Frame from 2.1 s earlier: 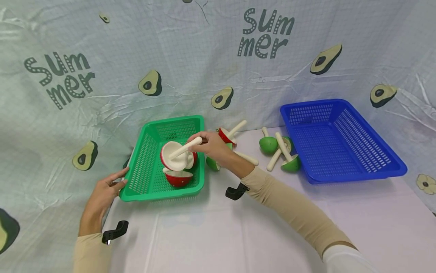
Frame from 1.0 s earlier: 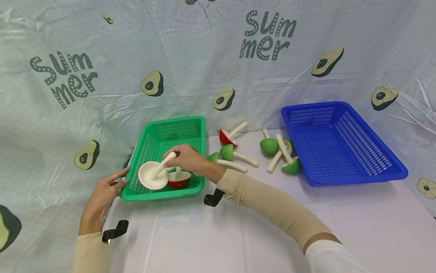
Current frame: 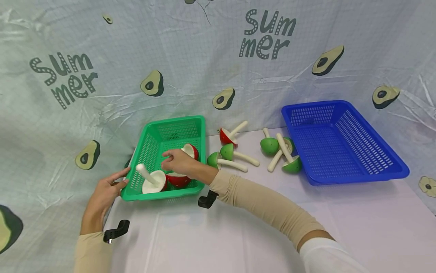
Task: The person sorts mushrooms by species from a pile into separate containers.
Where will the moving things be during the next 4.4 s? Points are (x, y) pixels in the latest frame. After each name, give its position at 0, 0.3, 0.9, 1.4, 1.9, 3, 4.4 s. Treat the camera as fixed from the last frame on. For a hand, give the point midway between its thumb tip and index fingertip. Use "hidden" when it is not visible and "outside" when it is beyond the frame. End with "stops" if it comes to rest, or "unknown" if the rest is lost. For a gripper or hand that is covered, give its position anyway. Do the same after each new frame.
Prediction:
right hand: (158, 161) (164, 161) (194, 146) (209, 141) (223, 136) (234, 131) (233, 136)

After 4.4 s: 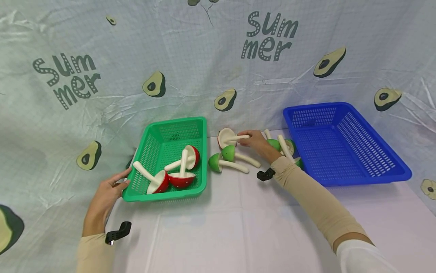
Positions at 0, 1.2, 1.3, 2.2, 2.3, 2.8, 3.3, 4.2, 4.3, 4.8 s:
red toy mushroom with white stem: (230, 139) (231, 133) (230, 134) (222, 128) (221, 127) (211, 128) (199, 130) (181, 139) (180, 139) (173, 143)
right hand: (235, 138) (237, 134) (237, 133) (231, 127) (229, 126) (220, 125) (208, 127) (189, 134) (187, 134) (178, 138)

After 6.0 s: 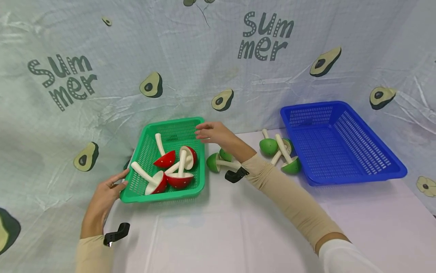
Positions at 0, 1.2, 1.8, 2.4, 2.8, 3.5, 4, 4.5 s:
left hand: (126, 175) (126, 174) (126, 174) (126, 174) (126, 175) (129, 171) (152, 164) (172, 163)
right hand: (194, 130) (256, 129) (263, 136) (270, 138) (272, 139) (276, 143) (296, 143) (347, 145)

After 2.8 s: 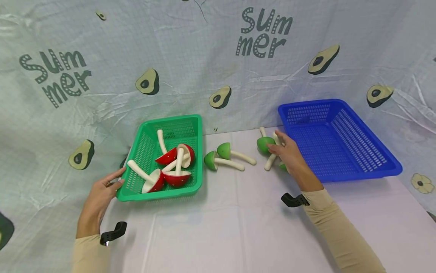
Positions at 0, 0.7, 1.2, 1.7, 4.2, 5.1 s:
left hand: (122, 173) (125, 169) (148, 163) (169, 161) (234, 178) (231, 166)
right hand: (270, 137) (274, 141) (294, 141) (344, 143) (379, 148) (379, 148)

